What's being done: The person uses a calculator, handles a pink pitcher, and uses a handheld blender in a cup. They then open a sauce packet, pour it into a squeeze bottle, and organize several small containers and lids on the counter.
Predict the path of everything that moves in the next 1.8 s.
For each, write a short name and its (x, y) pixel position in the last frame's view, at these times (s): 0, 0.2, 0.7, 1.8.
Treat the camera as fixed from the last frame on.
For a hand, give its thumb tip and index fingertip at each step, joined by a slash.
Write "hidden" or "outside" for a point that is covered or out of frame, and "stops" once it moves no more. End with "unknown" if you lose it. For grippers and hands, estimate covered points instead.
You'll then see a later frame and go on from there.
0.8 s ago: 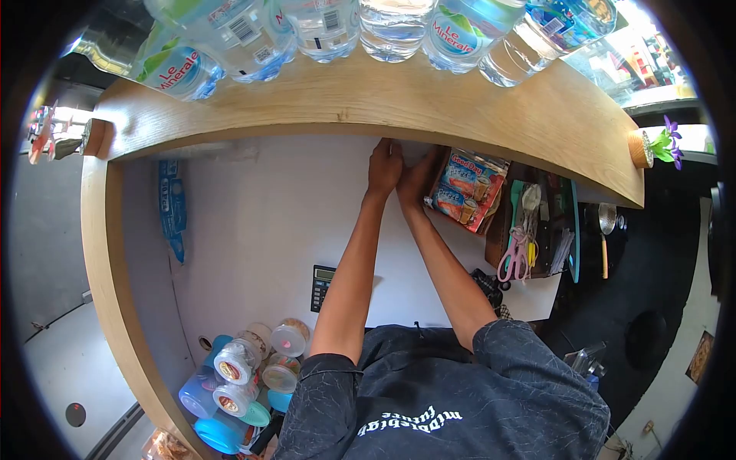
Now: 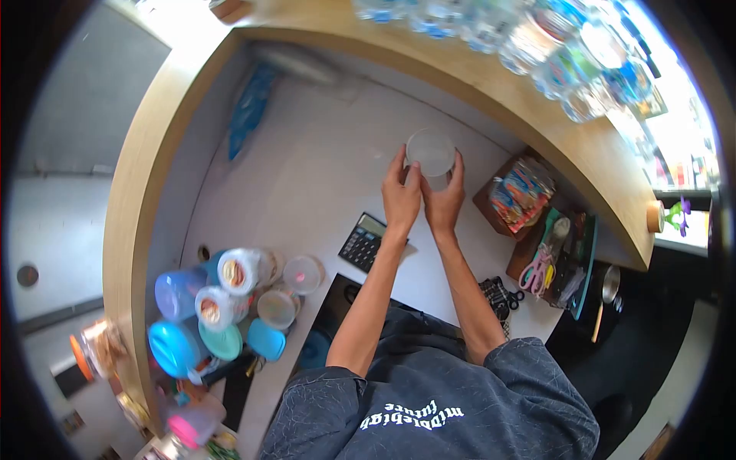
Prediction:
round translucent plastic container: (430, 158) (379, 181) (261, 302) (262, 322)
left hand: (417, 162)/(403, 146) (364, 202)/(346, 183) (267, 327)/(244, 314) (274, 353)/(251, 344)
right hand: (417, 172)/(455, 150) (369, 207)/(402, 166) (274, 320)/(266, 280) (281, 340)/(275, 304)

